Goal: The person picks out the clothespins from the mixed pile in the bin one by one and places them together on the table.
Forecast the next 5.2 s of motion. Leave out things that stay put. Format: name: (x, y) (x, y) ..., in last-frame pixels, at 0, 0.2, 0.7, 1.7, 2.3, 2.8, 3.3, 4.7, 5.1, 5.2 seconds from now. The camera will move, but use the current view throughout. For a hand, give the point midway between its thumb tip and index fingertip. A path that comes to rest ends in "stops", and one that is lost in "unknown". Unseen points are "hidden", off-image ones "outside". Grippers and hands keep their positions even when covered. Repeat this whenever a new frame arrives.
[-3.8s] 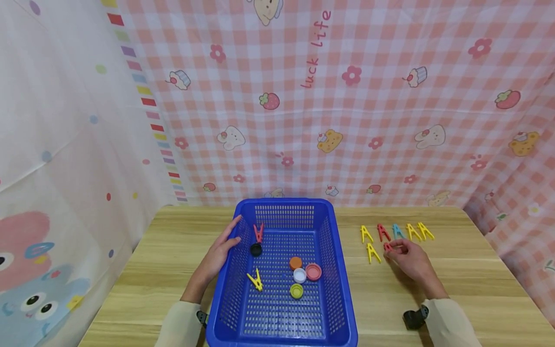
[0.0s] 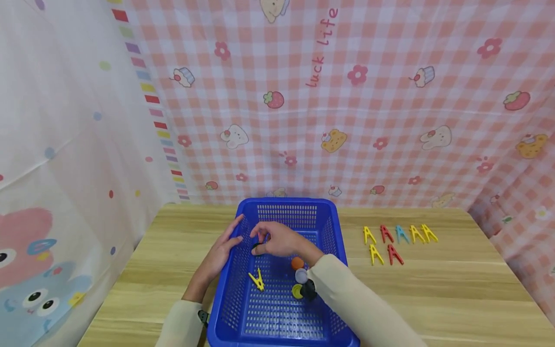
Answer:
yellow clothespin: (258, 280) (258, 280) (258, 280) (262, 281) (263, 279) (262, 276) (261, 273) (256, 263) (263, 250) (269, 246)
right hand: (252, 241) (252, 250) (257, 271) (261, 276) (266, 275) (265, 273) (264, 270) (259, 262) (267, 251) (272, 246)

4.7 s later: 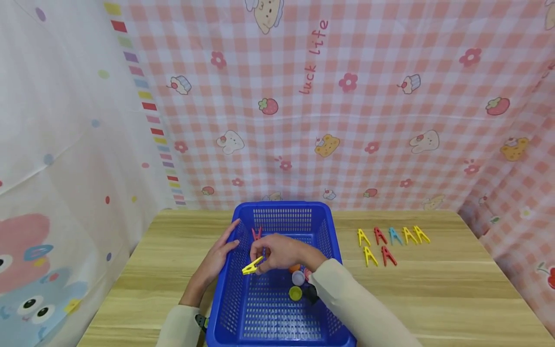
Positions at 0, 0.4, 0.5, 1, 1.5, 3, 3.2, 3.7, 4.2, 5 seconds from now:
yellow clothespin: (252, 266) (259, 253) (265, 248) (287, 235) (310, 226) (395, 230) (402, 236) (404, 245) (402, 249) (402, 250)
right hand: (256, 265) (263, 253) (268, 249) (288, 235) (311, 227) (388, 231) (394, 237) (398, 246) (397, 250) (397, 251)

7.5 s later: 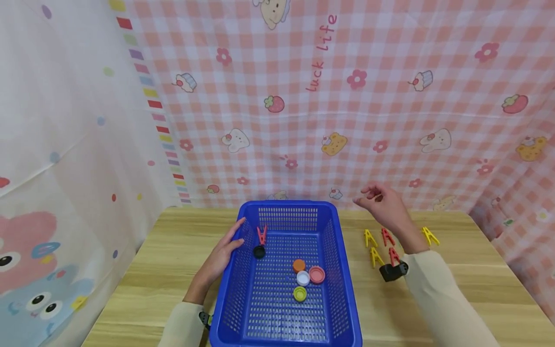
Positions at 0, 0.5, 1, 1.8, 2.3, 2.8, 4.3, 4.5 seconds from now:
right hand: (353, 195) (297, 190) (267, 210) (262, 231) (269, 238) stops

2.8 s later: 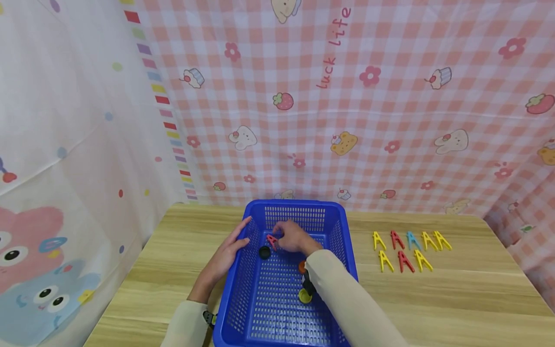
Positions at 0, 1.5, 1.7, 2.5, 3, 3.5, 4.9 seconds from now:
red clothespin: (272, 241) (271, 239) (271, 236) (280, 221) (293, 215) (325, 210) (437, 246)
right hand: (273, 238) (272, 240) (271, 237) (280, 222) (291, 216) (322, 213) (427, 245)

